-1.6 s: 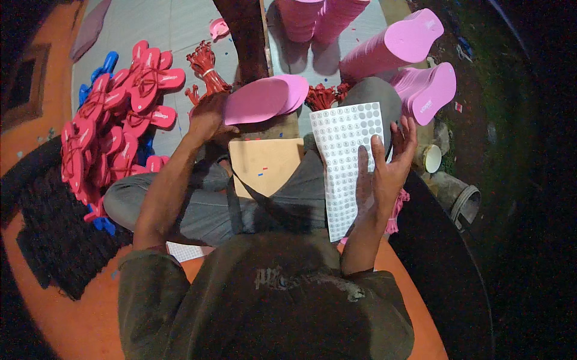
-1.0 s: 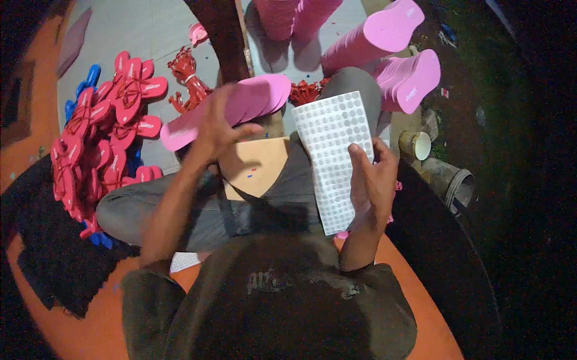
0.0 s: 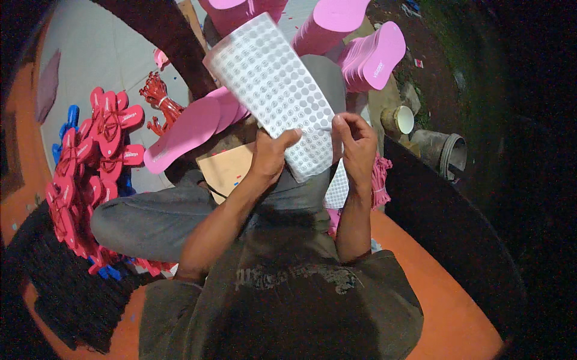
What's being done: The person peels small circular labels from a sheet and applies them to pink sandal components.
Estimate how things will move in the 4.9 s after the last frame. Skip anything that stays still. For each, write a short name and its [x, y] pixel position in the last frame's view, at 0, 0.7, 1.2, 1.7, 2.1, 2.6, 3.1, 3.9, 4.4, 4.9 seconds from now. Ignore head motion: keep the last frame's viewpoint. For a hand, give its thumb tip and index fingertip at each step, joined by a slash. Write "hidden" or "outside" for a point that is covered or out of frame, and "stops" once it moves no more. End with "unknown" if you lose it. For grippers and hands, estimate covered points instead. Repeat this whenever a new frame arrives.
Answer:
white sheet of round size labels: [275, 94] [283, 86] [279, 85] [275, 85] [269, 84] [266, 84] [260, 85] [255, 89] [248, 95] [246, 91]
left hand: [303, 132]/[298, 113] [303, 137]/[299, 122] [309, 140]/[303, 124] [306, 139]/[301, 124] [305, 141]/[302, 125] [302, 138]/[300, 123] [299, 136]/[296, 121] [301, 138]/[298, 121] [290, 130]/[281, 113] [290, 128]/[285, 114]
right hand: [336, 120]/[335, 119] [332, 142]/[338, 135] [323, 142]/[329, 134] [322, 142]/[327, 137] [321, 141]/[325, 137] [318, 139]/[324, 133] [313, 138]/[319, 135] [317, 136]/[323, 130] [307, 130]/[312, 123] [304, 126]/[310, 123]

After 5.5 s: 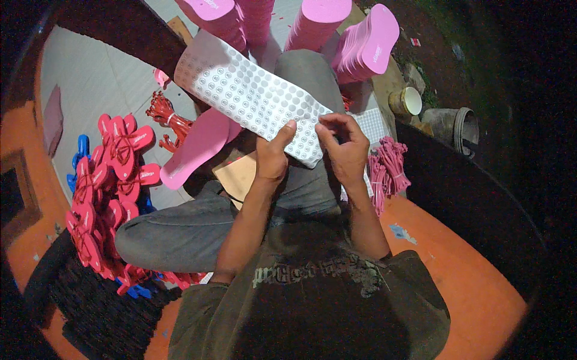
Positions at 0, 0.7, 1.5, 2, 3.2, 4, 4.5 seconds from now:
white sheet of round size labels: [251, 94] [247, 88] [249, 89] [246, 86] [113, 226] [123, 215] [124, 215]
left hand: [294, 124]/[290, 109] [304, 130]/[295, 113] [298, 127]/[294, 109] [299, 129]/[298, 117] [155, 223]/[132, 213] [158, 212]/[140, 204] [160, 211]/[142, 200]
right hand: [321, 125]/[326, 119] [319, 126]/[333, 112] [323, 130]/[348, 112] [322, 129]/[352, 112] [271, 86]/[283, 62] [263, 88]/[274, 66] [262, 87]/[276, 67]

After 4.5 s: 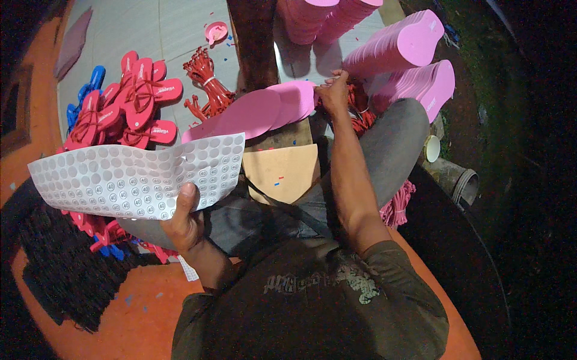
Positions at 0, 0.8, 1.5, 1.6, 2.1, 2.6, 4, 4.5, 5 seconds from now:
white sheet of round size labels: [138, 178] [139, 184] [140, 183] [141, 183] [145, 183] [150, 165] [136, 170] [131, 199] [132, 194]
left hand: [188, 186]/[163, 165] [189, 191]/[162, 167] [189, 190]/[160, 168] [190, 190]/[159, 168] [193, 192]/[171, 169] [200, 180]/[190, 156] [236, 172]/[226, 156] [189, 174]/[172, 165] [196, 172]/[179, 160]
right hand: [314, 87]/[334, 73] [309, 87]/[322, 79] [312, 87]/[324, 83] [307, 87]/[311, 87] [301, 90]/[298, 92] [285, 119]/[296, 106] [250, 159]/[251, 151] [282, 98]/[284, 97] [275, 97]/[282, 95]

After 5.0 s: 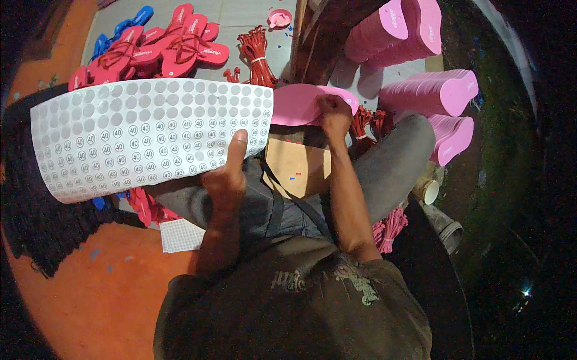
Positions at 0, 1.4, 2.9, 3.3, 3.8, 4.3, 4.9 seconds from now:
white sheet of round size labels: [155, 133] [253, 190] [253, 190] [253, 190] [253, 190] [253, 190] [260, 182]
short stack of pink sandal soles: [302, 104] [308, 102] [294, 92] [301, 90] [325, 88] [353, 73] [456, 144]
left hand: [242, 133]/[226, 116] [292, 130]/[301, 76] [281, 88]/[275, 75] [290, 77]/[282, 61] [359, 109]/[371, 62] [327, 53]/[322, 9] [271, 188]/[269, 148]
right hand: [320, 98]/[325, 98] [333, 97]/[351, 93] [294, 107]/[299, 74] [305, 109]/[326, 74] [302, 107]/[321, 75] [357, 119]/[389, 86] [476, 148]/[468, 144]

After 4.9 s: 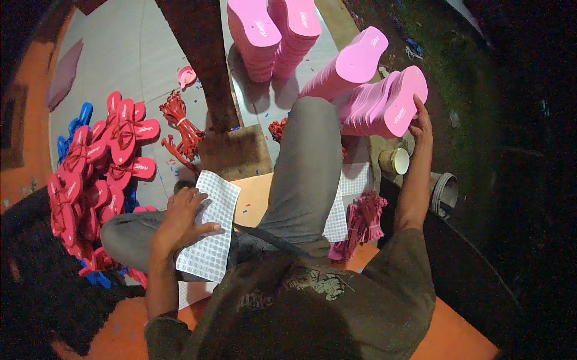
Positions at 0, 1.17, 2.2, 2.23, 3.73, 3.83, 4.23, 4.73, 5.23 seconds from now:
white sheet of round size labels: [209, 225] [213, 227] [207, 183] [209, 182] [258, 194] stops
tall stack of pink sandal soles: [347, 65] [347, 65] [335, 71] [336, 70] [345, 90] stops
left hand: [217, 228]/[204, 195] [215, 230]/[197, 200] [218, 212]/[215, 216] [217, 211]/[212, 217] [316, 48]/[316, 56] [317, 48]/[312, 59] [323, 47]/[319, 58] [322, 39]/[331, 53] [319, 40]/[330, 54]
right hand: [415, 95]/[407, 96] [369, 132]/[371, 127] [292, 116]/[303, 125] [292, 115]/[303, 124] [308, 105]/[312, 121] [310, 101]/[316, 112] unknown

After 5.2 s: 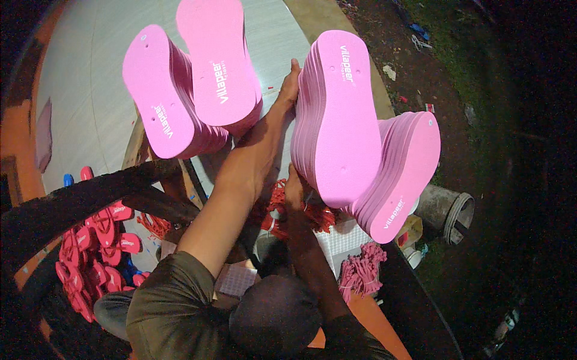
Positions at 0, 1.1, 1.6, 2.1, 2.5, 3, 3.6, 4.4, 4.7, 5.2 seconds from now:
tall stack of pink sandal soles: [337, 120] [389, 130] [421, 186] [404, 233] [320, 207] [224, 190] [195, 210] [176, 279] stops
left hand: [291, 61]/[312, 75] [326, 33]/[349, 50] [271, 39]/[313, 52] [207, 121]/[260, 82] [162, 209]/[186, 171] [167, 232]/[163, 218] [177, 242]/[169, 237] [176, 341]/[116, 320] [177, 318]/[132, 297] [168, 309]/[126, 291]

